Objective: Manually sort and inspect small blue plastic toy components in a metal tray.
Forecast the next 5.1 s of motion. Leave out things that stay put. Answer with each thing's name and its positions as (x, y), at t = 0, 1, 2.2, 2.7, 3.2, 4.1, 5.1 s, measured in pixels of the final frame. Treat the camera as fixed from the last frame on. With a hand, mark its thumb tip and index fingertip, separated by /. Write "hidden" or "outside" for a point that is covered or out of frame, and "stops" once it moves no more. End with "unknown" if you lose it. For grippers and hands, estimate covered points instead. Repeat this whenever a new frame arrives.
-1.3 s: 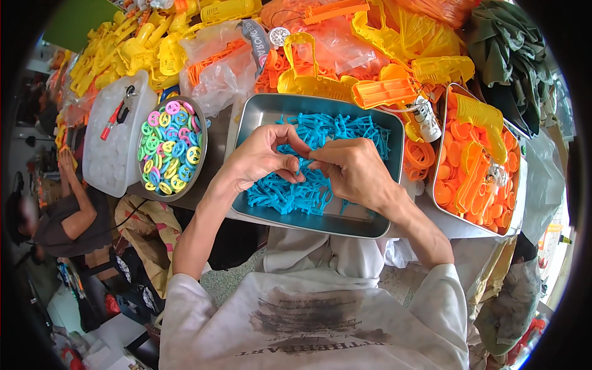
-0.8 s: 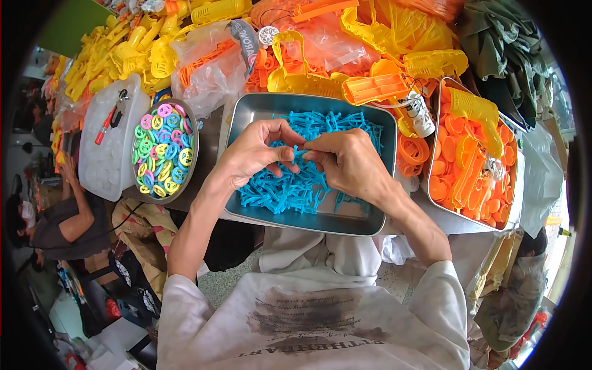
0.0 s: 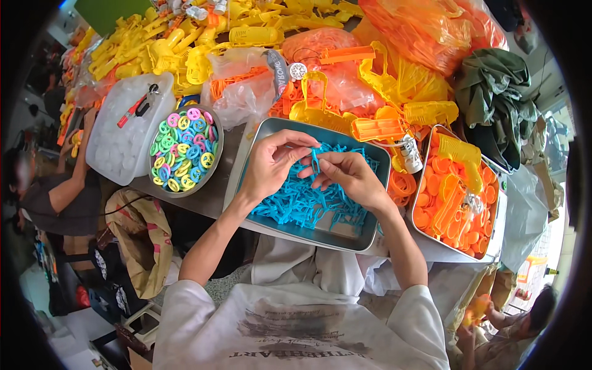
thin blue plastic stick part: (314, 161) (334, 155) hidden (317, 156) (312, 164) (320, 166) hidden
small light blue plastic wheel: hidden hidden (319, 155) (311, 149) (306, 153) (314, 159) (314, 150)
left hand: (307, 149)/(312, 142) (185, 139)/(184, 129) (311, 158)/(313, 150) (308, 153)/(308, 144) (303, 153)/(303, 149) (313, 160)/(310, 158) (313, 161)/(316, 141)
right hand: (320, 160)/(305, 166) (324, 163)/(324, 160) (328, 159)/(328, 155) (322, 157)/(317, 151) (319, 164)/(320, 164) (323, 156)/(321, 152) (322, 159)/(325, 145)

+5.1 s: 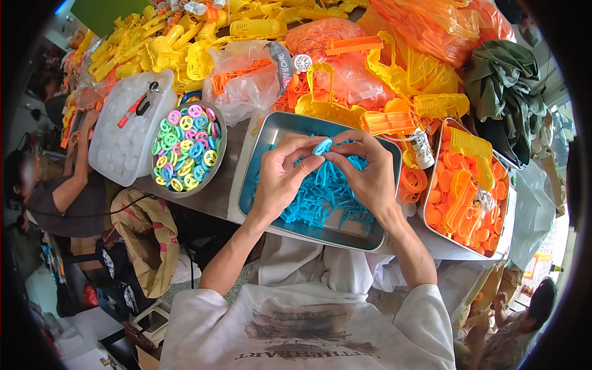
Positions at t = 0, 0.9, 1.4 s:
small light blue plastic wheel: (322, 146) (318, 148) (322, 158)
left hand: (321, 158)/(324, 137) (323, 161)/(312, 139) (325, 166)/(330, 145)

